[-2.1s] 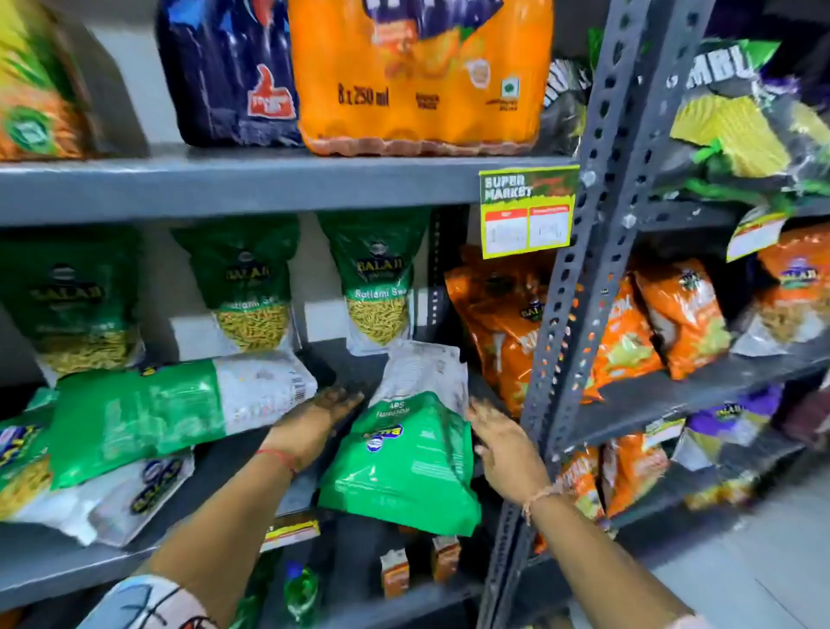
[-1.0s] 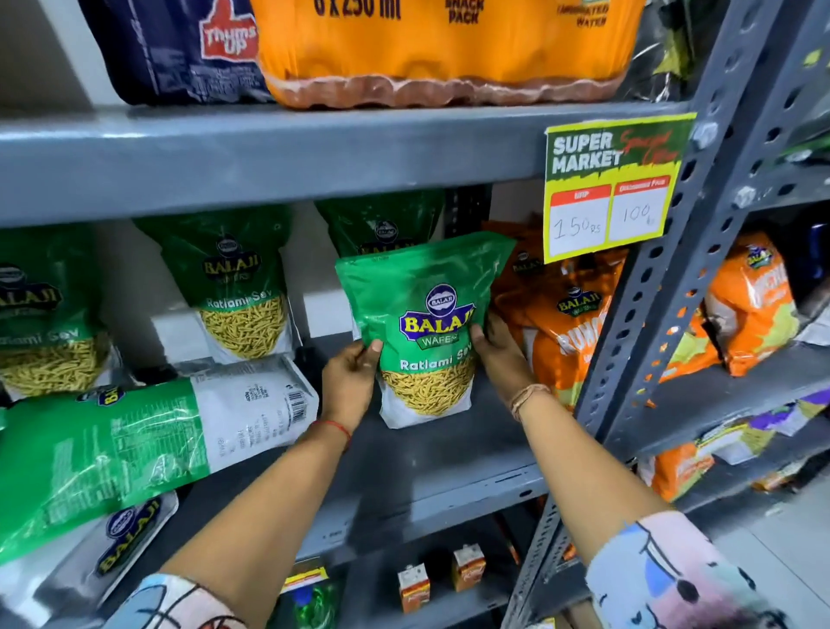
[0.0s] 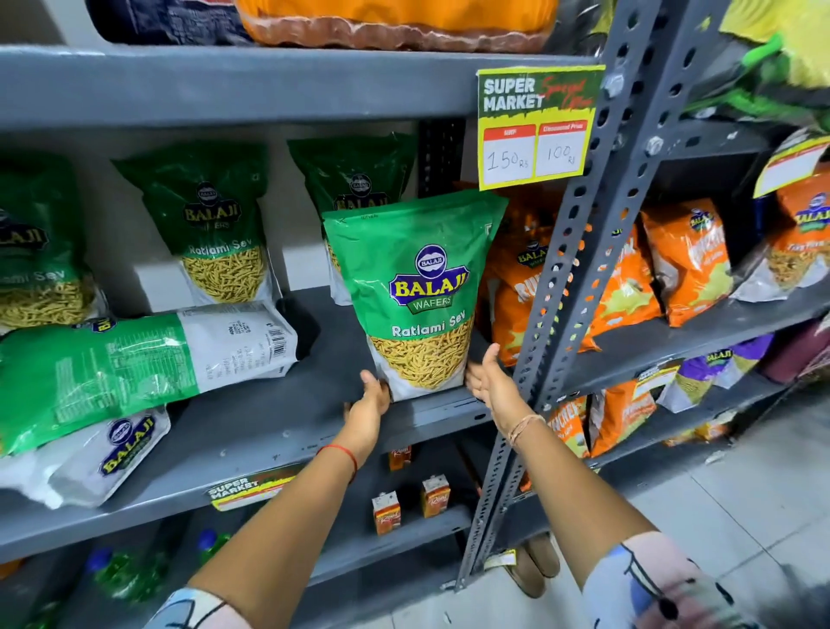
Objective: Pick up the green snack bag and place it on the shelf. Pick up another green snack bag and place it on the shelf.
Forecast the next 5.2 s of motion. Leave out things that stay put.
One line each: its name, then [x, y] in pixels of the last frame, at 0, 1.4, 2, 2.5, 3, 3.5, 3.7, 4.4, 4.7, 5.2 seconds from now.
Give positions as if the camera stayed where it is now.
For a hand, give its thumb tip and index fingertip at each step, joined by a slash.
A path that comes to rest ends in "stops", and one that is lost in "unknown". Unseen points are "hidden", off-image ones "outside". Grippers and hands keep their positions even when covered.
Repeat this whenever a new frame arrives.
green Balaji Ratlami Sev bag: [418, 296] [451, 302] stops
green Balaji Ratlami Sev bag: [143, 366] [149, 365] [150, 332] [241, 286] [235, 294] [260, 293] [259, 301] [270, 326] [274, 326] [255, 326]
left hand: [368, 373]/[382, 390] [191, 363]/[228, 349] [169, 349]/[223, 332] [216, 350]/[190, 327] [147, 353]/[195, 380] [204, 320]/[231, 321] [217, 337]/[230, 350] [221, 376]/[249, 400] [224, 379]/[250, 402] [79, 439]/[90, 415]
right hand: [488, 332]/[466, 358] [197, 258]/[198, 287] [202, 244]/[214, 271] [274, 333]/[292, 319] [210, 374]/[283, 323] [294, 362]/[290, 327] [301, 365]/[300, 344] [316, 400]/[321, 394] [315, 400]/[321, 393] [234, 464]/[236, 410]

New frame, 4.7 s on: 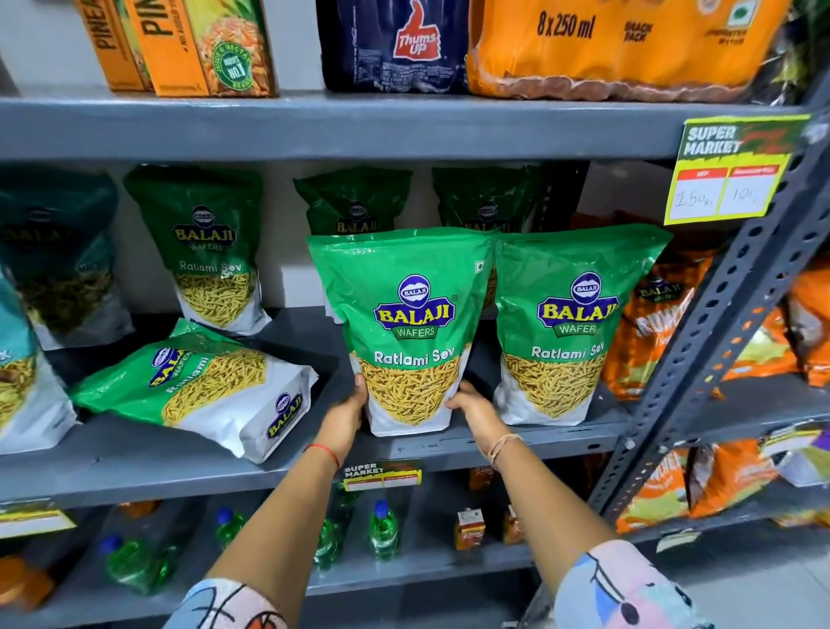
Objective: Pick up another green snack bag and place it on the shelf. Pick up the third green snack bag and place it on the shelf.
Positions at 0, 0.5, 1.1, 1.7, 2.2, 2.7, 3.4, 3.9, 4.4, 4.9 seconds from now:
green Balaji Ratlami Sev bag: [207, 389] [207, 389] [208, 387] [215, 329] [250, 314] [257, 329] [255, 345] [188, 343] [129, 345] [130, 344]
left hand: [365, 372]/[374, 396] [281, 401]/[278, 384] [225, 392]/[243, 406] [234, 402]/[224, 383] [230, 398]/[228, 363] [230, 419]/[232, 404] [227, 443]/[222, 409] [166, 438]/[165, 412] [90, 408]/[91, 381] [45, 344]/[61, 335]
right hand: [439, 404]/[439, 398] [387, 446]/[392, 399] [252, 347]/[277, 346] [277, 361]/[283, 341] [271, 384]/[305, 352] [284, 413]/[293, 386] [296, 436]/[315, 388] [229, 433]/[236, 413] [201, 387]/[232, 355] [211, 317]/[218, 313]

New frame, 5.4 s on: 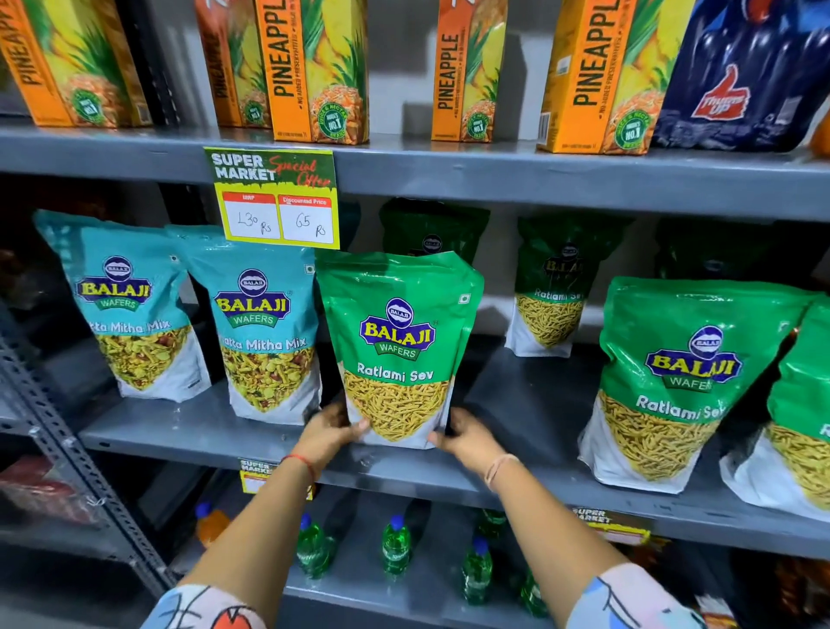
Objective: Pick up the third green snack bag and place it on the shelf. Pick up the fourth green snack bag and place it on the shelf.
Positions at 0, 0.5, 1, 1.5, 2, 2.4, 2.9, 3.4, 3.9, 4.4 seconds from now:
green Balaji Ratlami Sev bag: [798, 421] [798, 421] [798, 421] [798, 421] [798, 421] [798, 421] [798, 421] [798, 421] [791, 405] [723, 388]
green Balaji Ratlami Sev bag: [680, 383] [680, 383] [680, 383] [644, 382] [572, 370] [588, 371] stops
left hand: [370, 424]/[363, 406] [350, 418]/[349, 429] [607, 449]/[572, 414] [625, 477]/[590, 432] [552, 459]/[529, 417] [518, 356]/[521, 343] [500, 342]/[512, 340] [560, 452]/[548, 490] [819, 483]/[716, 423] [743, 480]/[684, 437]
right hand: [423, 440]/[427, 419] [431, 469]/[458, 411] [713, 493]/[727, 471] [656, 472]/[655, 436] [581, 460]/[585, 424] [672, 353]/[635, 340] [653, 337]/[656, 339] [740, 478]/[733, 480] outside [770, 483]/[783, 446]

